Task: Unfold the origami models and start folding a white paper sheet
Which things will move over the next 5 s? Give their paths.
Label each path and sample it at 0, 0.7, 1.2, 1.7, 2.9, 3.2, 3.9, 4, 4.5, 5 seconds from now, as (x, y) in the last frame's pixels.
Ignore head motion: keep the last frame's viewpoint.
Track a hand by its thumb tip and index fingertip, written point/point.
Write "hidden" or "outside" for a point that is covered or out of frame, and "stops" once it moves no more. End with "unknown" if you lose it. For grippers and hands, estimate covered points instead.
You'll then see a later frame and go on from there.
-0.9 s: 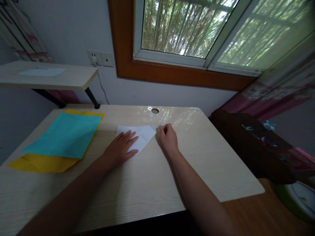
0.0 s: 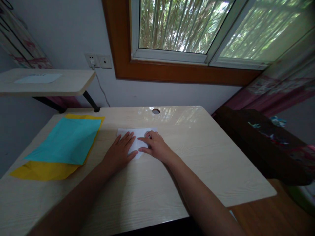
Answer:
white folded paper sheet: (137, 140) (132, 143) (130, 143) (130, 143) (130, 143) (131, 143) (132, 144) stops
left hand: (136, 152)/(135, 137) (124, 140)/(124, 131) (120, 137)/(120, 128) (120, 138)/(121, 129) (120, 138)/(122, 130) (121, 138)/(121, 129) (119, 136)/(120, 127) (119, 136)/(119, 127) (115, 135)/(118, 126) (117, 136)/(123, 133)
right hand: (140, 151)/(139, 139) (139, 153)/(139, 136) (138, 154)/(137, 138) (138, 156)/(138, 137) (139, 155)/(138, 139) (141, 151)/(138, 142) (142, 149)/(139, 143) (141, 150)/(139, 142) (141, 153)/(140, 141) (144, 154)/(146, 138)

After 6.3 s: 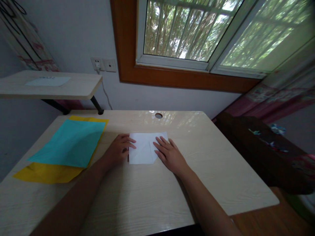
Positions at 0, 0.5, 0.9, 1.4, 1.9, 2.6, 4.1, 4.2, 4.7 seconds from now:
left hand: (126, 149)/(136, 149) (135, 156)/(145, 155) (140, 159)/(148, 152) (140, 159)/(149, 155) (140, 159)/(149, 156) (139, 154)/(145, 148) (128, 137)/(131, 133) (129, 138)/(131, 133) (138, 148)/(140, 142)
right hand: (158, 152)/(153, 143) (150, 162)/(149, 145) (150, 161)/(149, 144) (162, 141)/(164, 131) (169, 135)/(168, 127) (150, 152)/(147, 145) (151, 152)/(148, 141) (151, 152)/(148, 142) (148, 155)/(146, 143)

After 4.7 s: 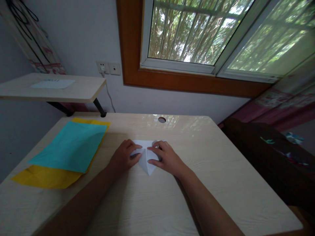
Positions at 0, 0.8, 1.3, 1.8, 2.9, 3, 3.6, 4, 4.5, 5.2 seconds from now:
white folded paper sheet: (146, 155) (146, 155) (146, 156) (145, 156) (144, 153) (145, 148) (147, 144) (147, 145) (143, 149) (146, 153)
left hand: (139, 154)/(142, 148) (139, 155)/(141, 150) (138, 153)/(137, 152) (135, 150)/(136, 152) (133, 149)/(138, 148) (134, 149)/(140, 147) (141, 157)/(146, 149) (135, 150)/(138, 141) (133, 147)/(132, 134) (142, 160)/(148, 154)
right hand: (150, 163)/(148, 149) (151, 164)/(147, 155) (150, 164)/(145, 155) (149, 165)/(145, 155) (146, 168)/(147, 150) (147, 162)/(149, 147) (149, 157)/(151, 145) (149, 158)/(151, 145) (146, 164)/(145, 149) (161, 146)/(158, 141)

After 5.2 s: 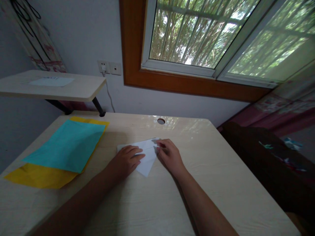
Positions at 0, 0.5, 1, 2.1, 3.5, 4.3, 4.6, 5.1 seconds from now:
left hand: (139, 162)/(145, 156) (139, 164)/(145, 158) (138, 162)/(145, 158) (141, 173)/(148, 158) (141, 171)/(146, 161) (126, 148)/(123, 139) (127, 149)/(124, 144) (129, 151)/(129, 151)
right hand: (159, 148)/(156, 142) (162, 144)/(158, 142) (159, 146)/(157, 146) (156, 151)/(155, 146) (161, 145)/(158, 145) (161, 146)/(161, 147) (162, 145)/(162, 147) (162, 145)/(162, 145)

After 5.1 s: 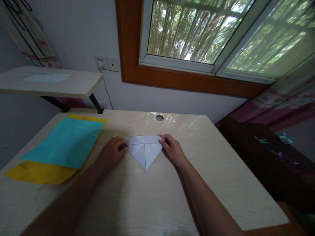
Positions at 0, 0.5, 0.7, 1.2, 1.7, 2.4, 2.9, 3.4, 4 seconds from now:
white folded paper sheet: (145, 150) (144, 152) (144, 153) (145, 152) (145, 152) (144, 151) (144, 152) (144, 151) (144, 143)
left hand: (128, 147)/(127, 147) (126, 146)/(127, 142) (126, 146)/(127, 147) (122, 150)/(136, 148) (129, 154)/(135, 152) (133, 156)/(131, 148) (134, 156)/(130, 148) (132, 153)/(129, 142) (130, 143)/(122, 131)
right hand: (160, 141)/(161, 141) (159, 144)/(159, 145) (160, 144)/(158, 145) (162, 145)/(158, 145) (162, 146)/(159, 148) (153, 152)/(157, 143) (152, 153)/(156, 144) (155, 147)/(158, 145) (157, 144)/(161, 139)

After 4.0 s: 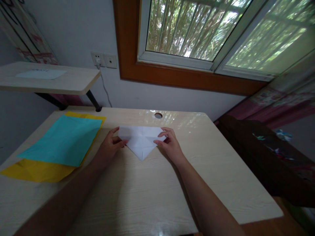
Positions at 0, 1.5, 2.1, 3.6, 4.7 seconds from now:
white folded paper sheet: (142, 140) (141, 135) (142, 134) (143, 133) (145, 132)
left hand: (128, 140)/(120, 128) (124, 136)/(122, 138) (124, 138)/(123, 135) (127, 140)/(119, 135) (124, 138)/(119, 131)
right hand: (155, 141)/(159, 137) (158, 136)/(160, 140) (161, 138)/(162, 135) (160, 139)/(165, 133) (165, 135)/(171, 126)

